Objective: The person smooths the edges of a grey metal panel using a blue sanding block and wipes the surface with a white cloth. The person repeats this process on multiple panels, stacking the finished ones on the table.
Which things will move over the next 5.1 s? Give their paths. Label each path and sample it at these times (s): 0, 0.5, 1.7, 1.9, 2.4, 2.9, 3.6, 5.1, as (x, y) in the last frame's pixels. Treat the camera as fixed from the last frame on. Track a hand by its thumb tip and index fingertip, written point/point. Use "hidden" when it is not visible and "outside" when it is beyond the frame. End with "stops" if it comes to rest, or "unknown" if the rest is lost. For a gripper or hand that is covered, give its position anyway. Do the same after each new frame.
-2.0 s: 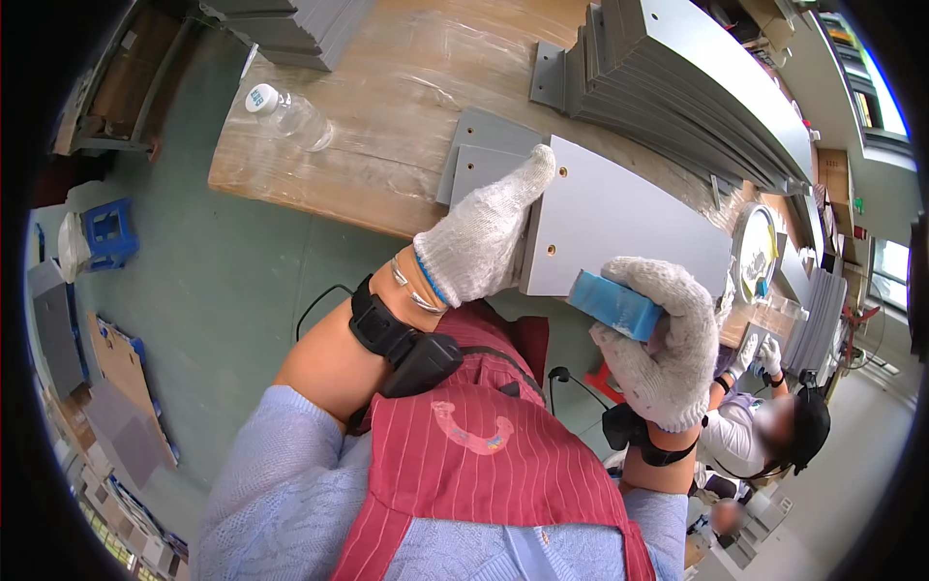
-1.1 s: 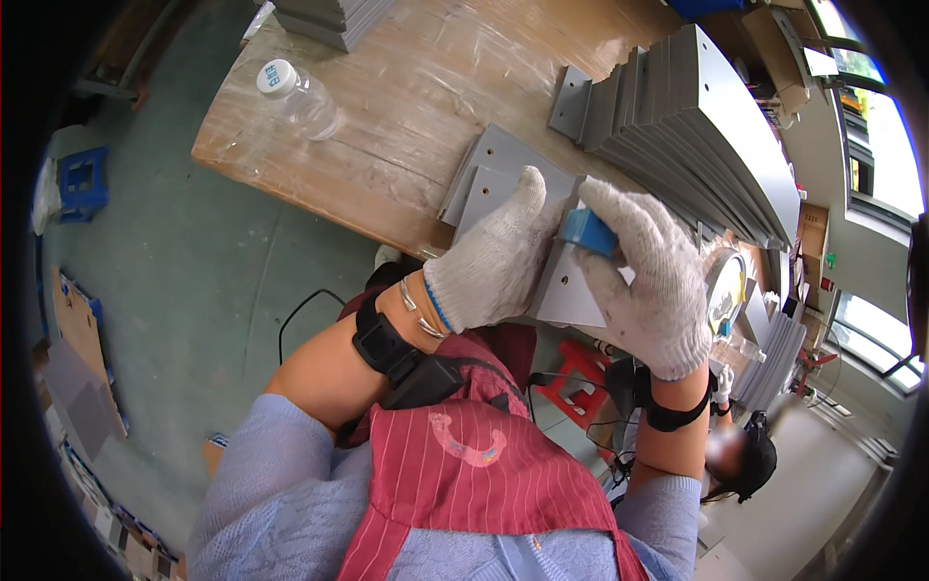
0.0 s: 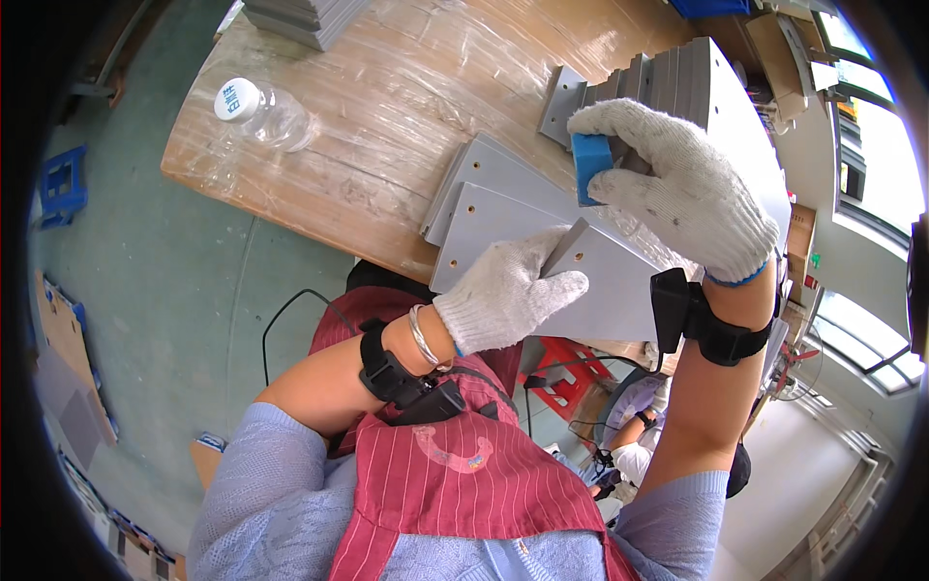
grey panel with holes: (615, 288) (581, 282) (597, 285) (600, 286) (578, 279) (548, 264) (540, 265) (538, 221)
blue sanding block: (591, 167) (612, 203) (676, 261) (627, 223) (691, 269) (699, 286) (691, 307) (659, 347)
left hand: (582, 284)/(581, 248) (569, 269)/(571, 229) (538, 248)/(530, 223) (517, 236)/(506, 207) (473, 219)/(469, 182) (421, 195)/(418, 162) (406, 182)/(403, 160) (416, 147)/(417, 136)
right hand: (610, 187)/(583, 130) (601, 220)/(635, 182) (671, 264)/(690, 252) (618, 236)/(640, 216) (688, 271)/(701, 263) (696, 290)/(705, 282) (695, 307)/(692, 302) (660, 347)/(663, 349)

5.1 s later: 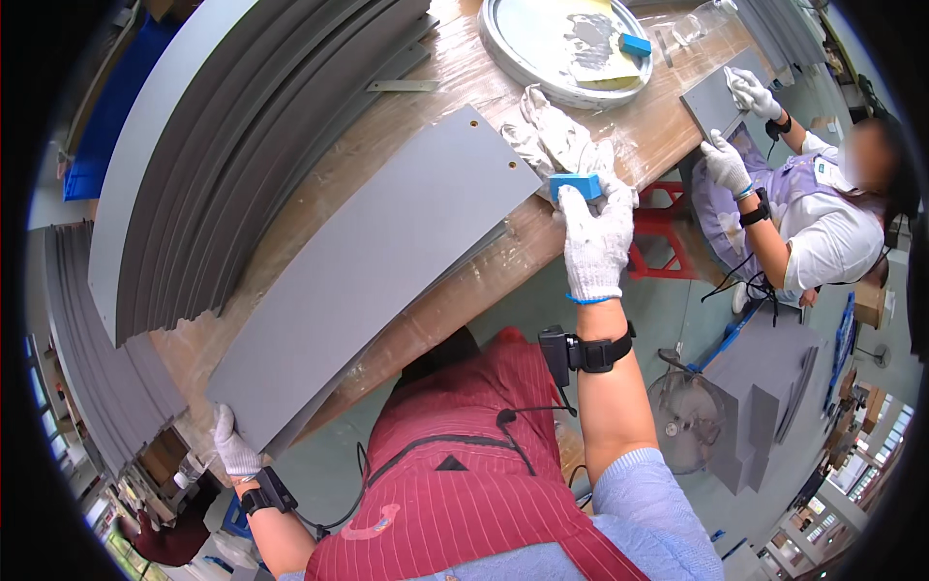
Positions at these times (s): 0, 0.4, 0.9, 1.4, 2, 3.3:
grey panel with holes: (370, 254) (366, 258) (373, 261) (342, 299) (300, 349) (306, 349)
blue sanding block: (575, 187) (511, 245) (445, 294) (378, 355) (314, 421) (273, 468)
left hand: (221, 405)/(226, 388) (220, 403)/(226, 386) (227, 401)/(230, 381) (229, 395)/(233, 373) (235, 396)/(247, 376) (239, 396)/(248, 377)
right hand: (570, 191)/(593, 174) (497, 252)/(535, 230) (443, 291)/(476, 273) (392, 339)/(417, 329) (337, 400)/(345, 396) (303, 456)/(284, 451)

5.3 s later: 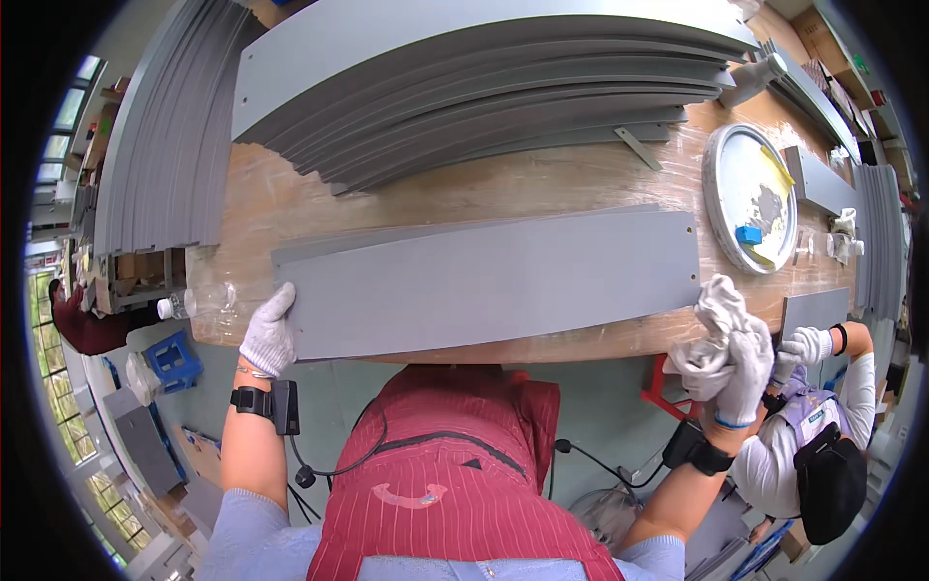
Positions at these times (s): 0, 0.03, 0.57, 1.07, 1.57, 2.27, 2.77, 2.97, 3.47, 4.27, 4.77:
grey panel with holes: (493, 286) (497, 284) (422, 289) (439, 288) (439, 292) (461, 291) (498, 288) (507, 289) (432, 291) (490, 281) (494, 288)
white cloth: (711, 337) (719, 345) (475, 252) (344, 277) (365, 264) (511, 245) (694, 230) (713, 290) (500, 283) (363, 314) (671, 289)
left hand: (286, 282)/(306, 276) (286, 283)/(308, 276) (287, 269)/(336, 259) (325, 317)/(342, 262) (321, 299)/(343, 264) (312, 315)/(326, 268) (301, 316)/(308, 270) (300, 314)/(308, 269) (306, 283)/(333, 267) (317, 296)/(334, 263) (303, 303)/(312, 270)
right hand: (728, 335)/(738, 317) (743, 342)/(753, 319) (476, 260)/(512, 213) (310, 253)/(318, 221) (396, 252)/(408, 211) (504, 253)/(521, 213) (699, 227)/(707, 212) (725, 272)/(735, 259) (481, 303)/(480, 262) (357, 361)/(333, 328) (681, 295)/(687, 262)

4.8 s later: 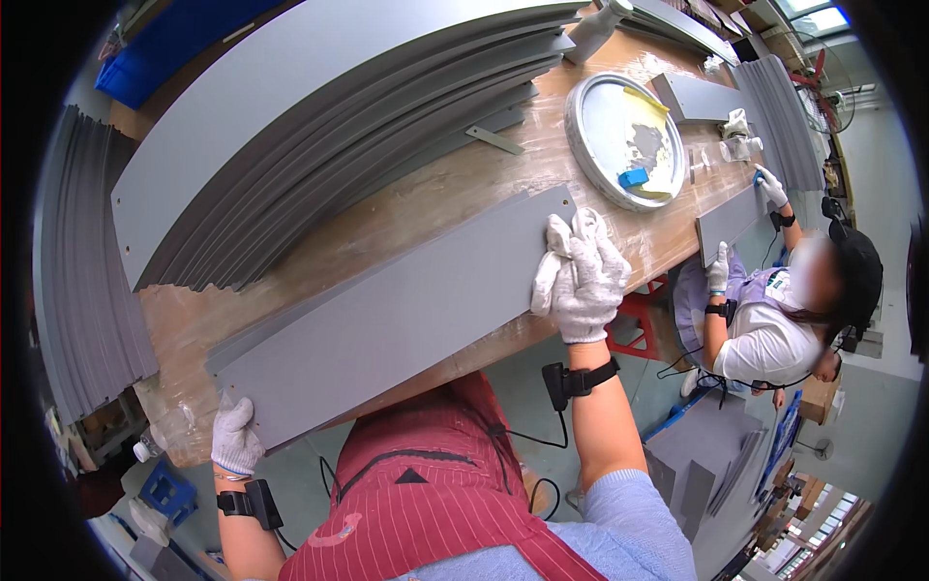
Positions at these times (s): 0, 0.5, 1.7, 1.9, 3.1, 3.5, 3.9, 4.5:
grey panel with holes: (406, 320) (414, 310) (591, 257) (560, 271) (66, 340) (61, 330) (57, 301) (59, 271)
white cloth: (563, 259) (605, 264) stops
left hand: (250, 403)/(245, 370) (243, 405)/(235, 373) (341, 437)/(329, 412) (324, 442)/(319, 416) unknown
right hand: (575, 259)/(568, 229) (616, 261)/(625, 248) (636, 161)/(597, 113) (699, 160)/(655, 71) (81, 437)/(63, 335) (100, 462)/(94, 417) unknown

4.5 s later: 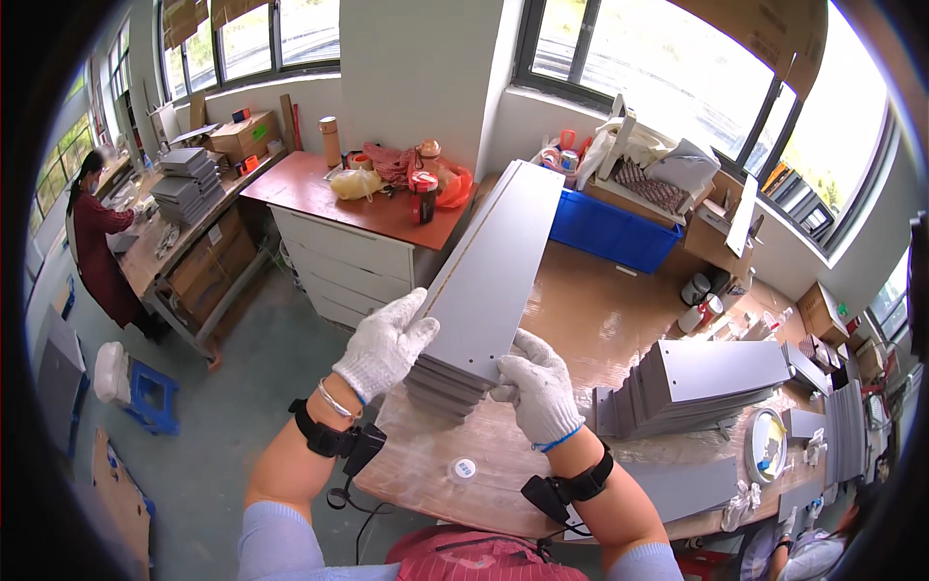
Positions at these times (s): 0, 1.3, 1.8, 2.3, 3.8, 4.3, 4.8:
grey panel with holes: (493, 269) (482, 237) stops
white cloth: (740, 504) (732, 503) (745, 500) (731, 501) (523, 466) (602, 482) (648, 480)
grey panel with holes: (675, 489) (672, 490) (665, 502) (667, 503) (645, 488) (628, 484) (628, 484)
left hand: (432, 321)/(422, 293) (549, 508)/(522, 480) (541, 476)/(515, 458) (548, 476)/(524, 458) (543, 510)/(533, 487) (563, 526)/(551, 475) (561, 529)/(550, 480)
right hand: (503, 358)/(500, 330) (753, 487)/(758, 486) (751, 485)/(753, 478) (739, 485)/(744, 474) (555, 480)/(552, 456) (607, 496)/(611, 473) (641, 482)/(651, 462)

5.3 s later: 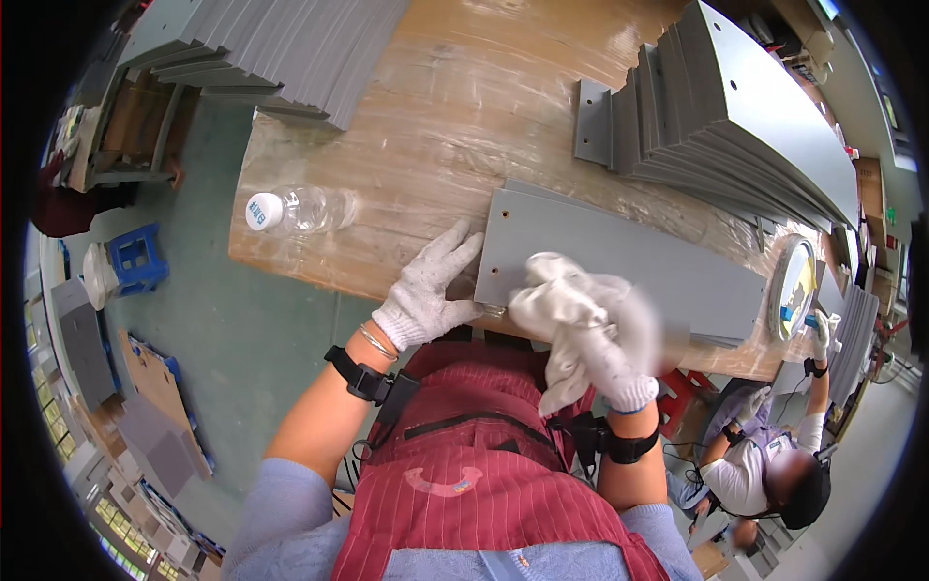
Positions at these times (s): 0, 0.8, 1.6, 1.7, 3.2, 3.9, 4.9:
white cloth: (559, 312) (652, 270) (644, 266) (642, 268) (639, 268) (629, 286) (725, 371)
left hand: (477, 302)/(476, 237) (484, 242)/(474, 248) (481, 216)/(471, 223) (481, 217)/(470, 226) (473, 298)/(466, 257) (466, 292)/(472, 259) (459, 260)/(439, 206)
right hand: (580, 324)/(576, 287) (648, 264)/(672, 239) (642, 267)/(667, 243) (641, 268)/(666, 244) (644, 268)/(670, 239) (644, 270)/(653, 250) (746, 363)/(751, 355)

